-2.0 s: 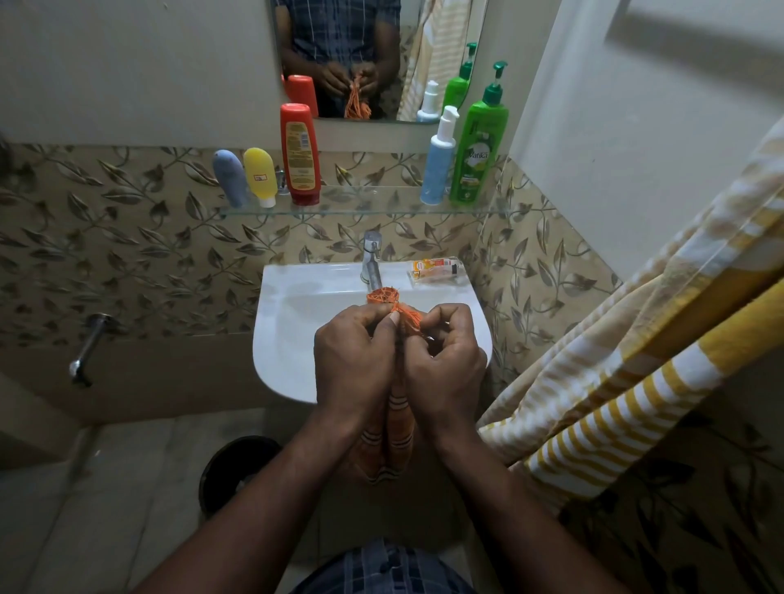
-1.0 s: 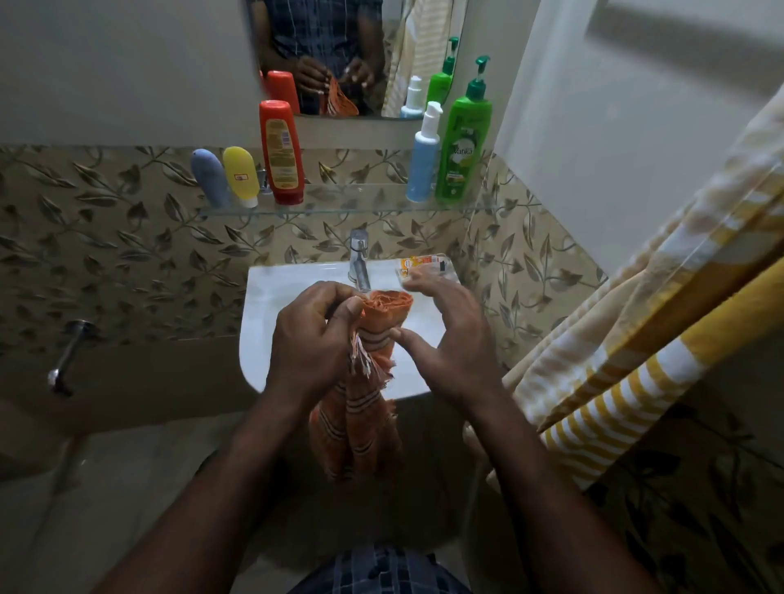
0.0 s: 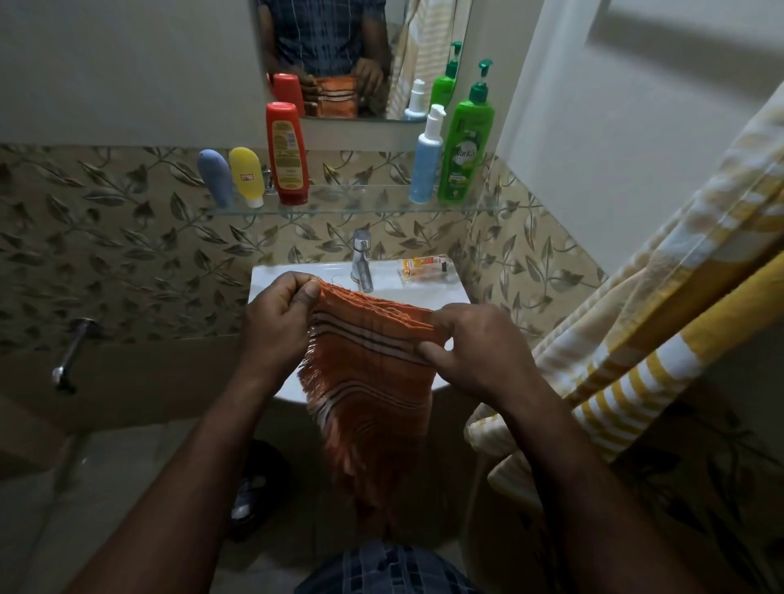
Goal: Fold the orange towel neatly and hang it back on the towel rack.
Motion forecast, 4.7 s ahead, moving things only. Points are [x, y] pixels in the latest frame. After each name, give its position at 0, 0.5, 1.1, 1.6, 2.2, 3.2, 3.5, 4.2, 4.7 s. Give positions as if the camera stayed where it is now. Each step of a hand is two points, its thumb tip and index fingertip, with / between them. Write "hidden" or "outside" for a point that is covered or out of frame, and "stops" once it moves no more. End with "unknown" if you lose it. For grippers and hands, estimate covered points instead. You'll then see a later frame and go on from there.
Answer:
orange striped towel: [370, 389] [382, 389] [380, 367] [375, 375] [373, 375] [377, 384] [370, 382] [381, 371] [391, 350]
left hand: [314, 282]/[325, 294] [357, 329]/[352, 311] [359, 310]/[369, 291] [386, 310]/[360, 292] [382, 310]/[377, 289] [391, 321]/[385, 315] [365, 315]/[348, 315] [347, 288]/[333, 269] [352, 289]/[362, 290]
right hand: [412, 340]/[426, 338] [421, 331]/[442, 342] [457, 313]/[470, 295] [424, 328]/[409, 283] [417, 317]/[406, 290] [416, 341]/[412, 323] [423, 351]/[449, 349] [433, 319]/[453, 314] [455, 295]/[445, 257]

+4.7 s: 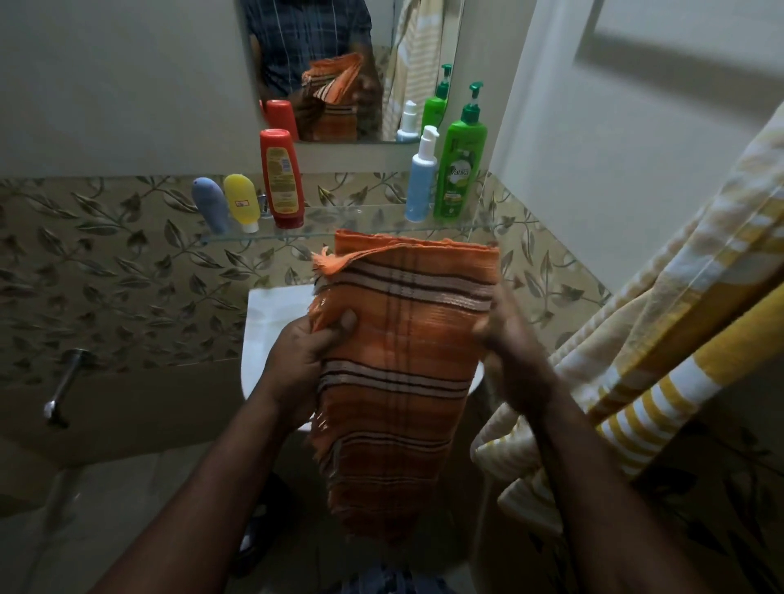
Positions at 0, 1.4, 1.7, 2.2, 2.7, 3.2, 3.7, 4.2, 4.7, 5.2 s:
orange striped towel: [396, 380] [412, 301] [469, 176] [536, 93] [566, 126] [534, 113] [565, 114] [567, 108] [554, 126] [576, 117]
left hand: [353, 317]/[363, 317] [399, 221]/[408, 191] [451, 70]/[465, 17] outside outside outside outside outside outside [560, 53]/[546, 23]
right hand: [460, 324]/[446, 281] [485, 219]/[495, 183] outside outside outside outside outside outside outside outside

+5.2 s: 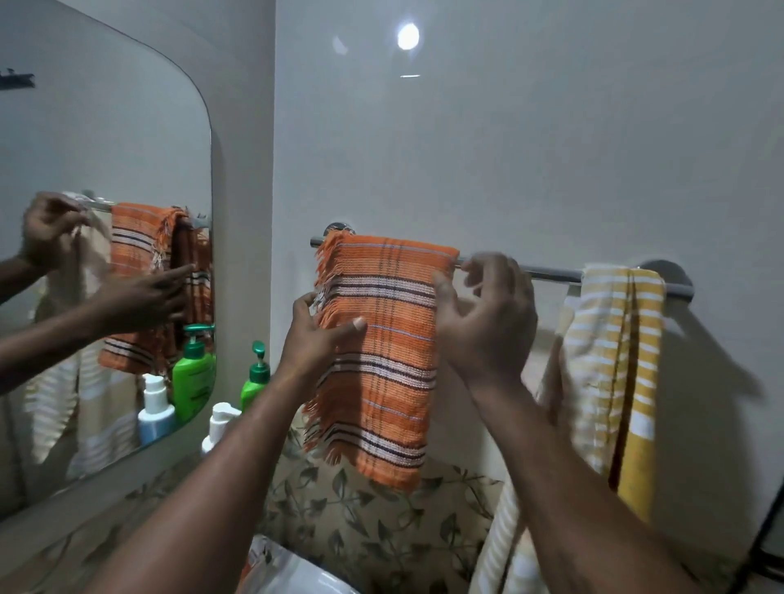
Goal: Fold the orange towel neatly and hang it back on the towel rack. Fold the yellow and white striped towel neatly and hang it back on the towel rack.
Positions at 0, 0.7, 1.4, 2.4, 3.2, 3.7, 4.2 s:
yellow and white striped towel: [606, 410] [606, 410] [606, 410] [651, 471] [726, 467] [695, 559] hidden
left hand: [362, 321]/[325, 295] [343, 450]/[334, 438] [385, 444]/[357, 406] [586, 395]/[585, 364] [601, 490]/[569, 434] outside outside
right hand: [439, 273]/[465, 271] [384, 469]/[396, 446] [432, 438]/[449, 424] [549, 524]/[545, 514] [589, 558]/[589, 556] outside outside

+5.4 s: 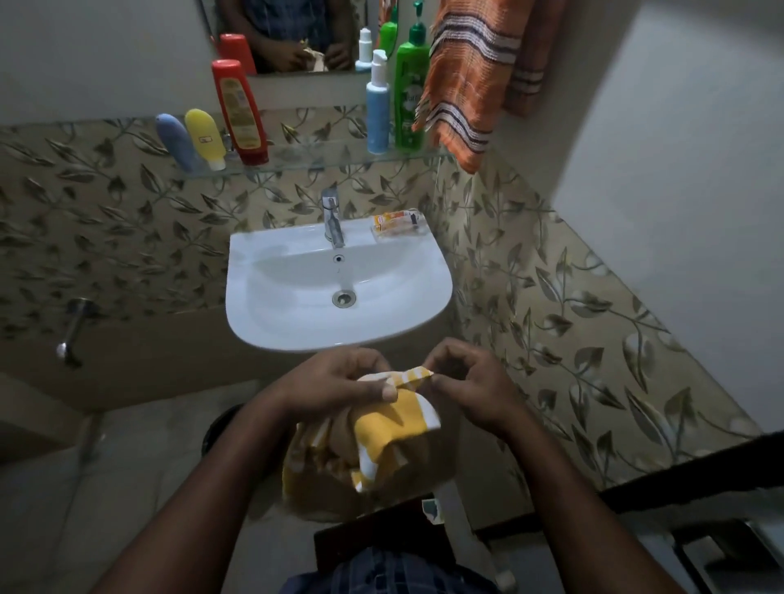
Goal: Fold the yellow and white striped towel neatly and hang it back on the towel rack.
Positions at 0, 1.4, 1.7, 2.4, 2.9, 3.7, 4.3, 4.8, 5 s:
yellow and white striped towel: [374, 441] [326, 362] [334, 370] [334, 379] [327, 369] [332, 374] [354, 376] [357, 380] [354, 383]
left hand: [397, 388]/[392, 385] [240, 249]/[251, 255] [263, 253]/[265, 265] [338, 292]/[338, 290] [301, 265]/[300, 271] [267, 279]/[269, 286] [287, 290]/[296, 300] [340, 269]/[345, 275] [359, 276]/[343, 278]
right hand: [423, 380]/[427, 373] [406, 313]/[409, 295] [438, 325]/[431, 318] [391, 370]/[390, 363] [388, 358]/[383, 354] [486, 314]/[465, 305] [443, 287]/[438, 294] [329, 319]/[344, 287] [356, 299]/[356, 288]

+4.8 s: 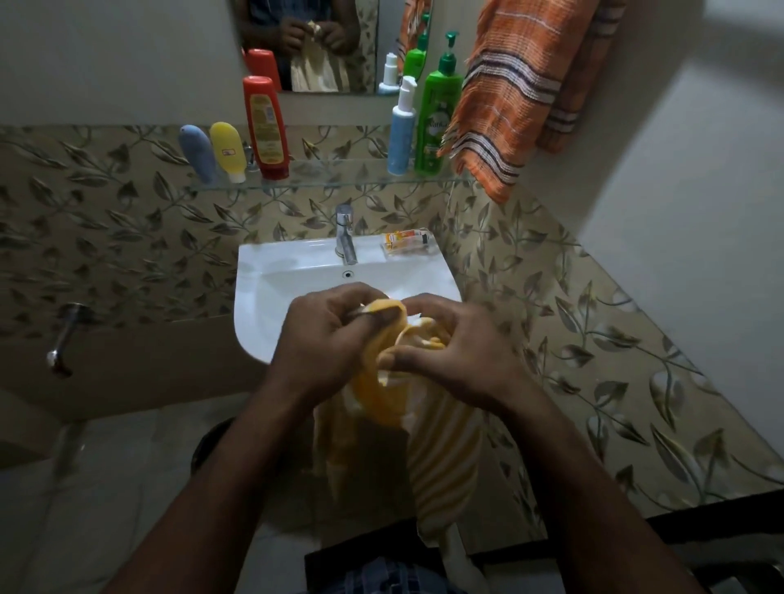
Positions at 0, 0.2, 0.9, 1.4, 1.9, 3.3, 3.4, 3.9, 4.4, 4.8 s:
yellow and white striped towel: [404, 416] [399, 418] [390, 437] [395, 417] [398, 397] [386, 420] [379, 426] [384, 411] [395, 436] [402, 450]
left hand: [391, 302]/[396, 308] [410, 310]/[393, 311] [402, 304]/[407, 306] [385, 314]/[386, 315] [389, 326]/[393, 334] [361, 326]/[366, 338] [392, 333]/[387, 340] [372, 334]/[377, 339] [387, 345]/[384, 351] [411, 338]/[409, 346]
right hand: [380, 354]/[389, 318] [400, 331]/[401, 320] [389, 342]/[397, 333] [433, 302]/[433, 293] [469, 291]/[475, 282] [428, 328]/[429, 312] [384, 374]/[384, 347] [465, 327]/[475, 312] [444, 335]/[448, 342] [402, 368]/[408, 355]

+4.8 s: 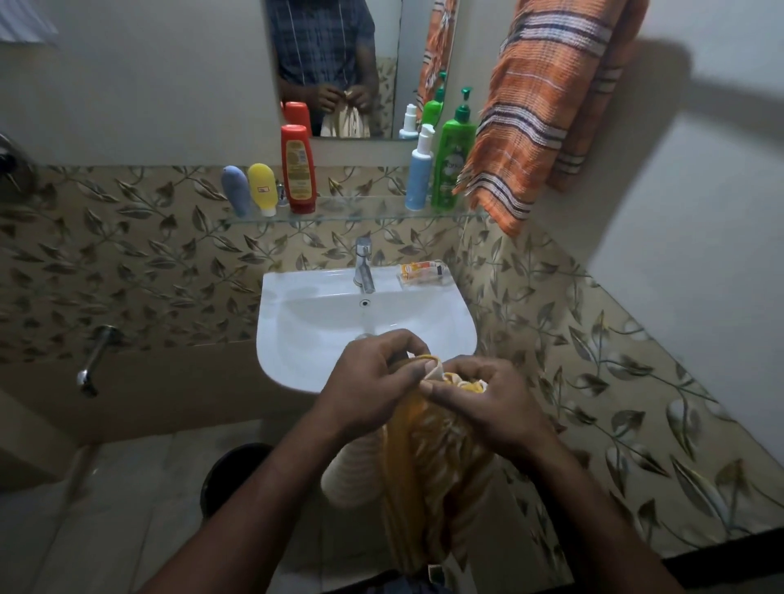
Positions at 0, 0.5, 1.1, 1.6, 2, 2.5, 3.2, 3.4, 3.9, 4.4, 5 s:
yellow and white striped towel: [423, 465] [428, 468] [422, 473] [449, 477] [440, 478] [440, 491] [441, 475] [444, 483] [441, 464] [402, 468] [408, 475]
left hand: [431, 357]/[430, 365] [399, 359]/[401, 366] [419, 377]/[415, 379] [361, 361]/[362, 371] [422, 437]/[429, 442] [403, 409]/[407, 401] [456, 360]/[474, 351] [482, 374]/[477, 358] [421, 346]/[430, 347] [398, 346]/[406, 347] [418, 347]/[418, 331]
right hand: [423, 386]/[428, 374] [442, 385]/[464, 370] [427, 399]/[434, 380] [451, 406]/[450, 408] [443, 399]/[441, 402] [422, 422]/[421, 422] [528, 298]/[495, 323] [550, 295]/[497, 312] [464, 366]/[477, 339] [491, 363]/[487, 353] [428, 341]/[432, 344]

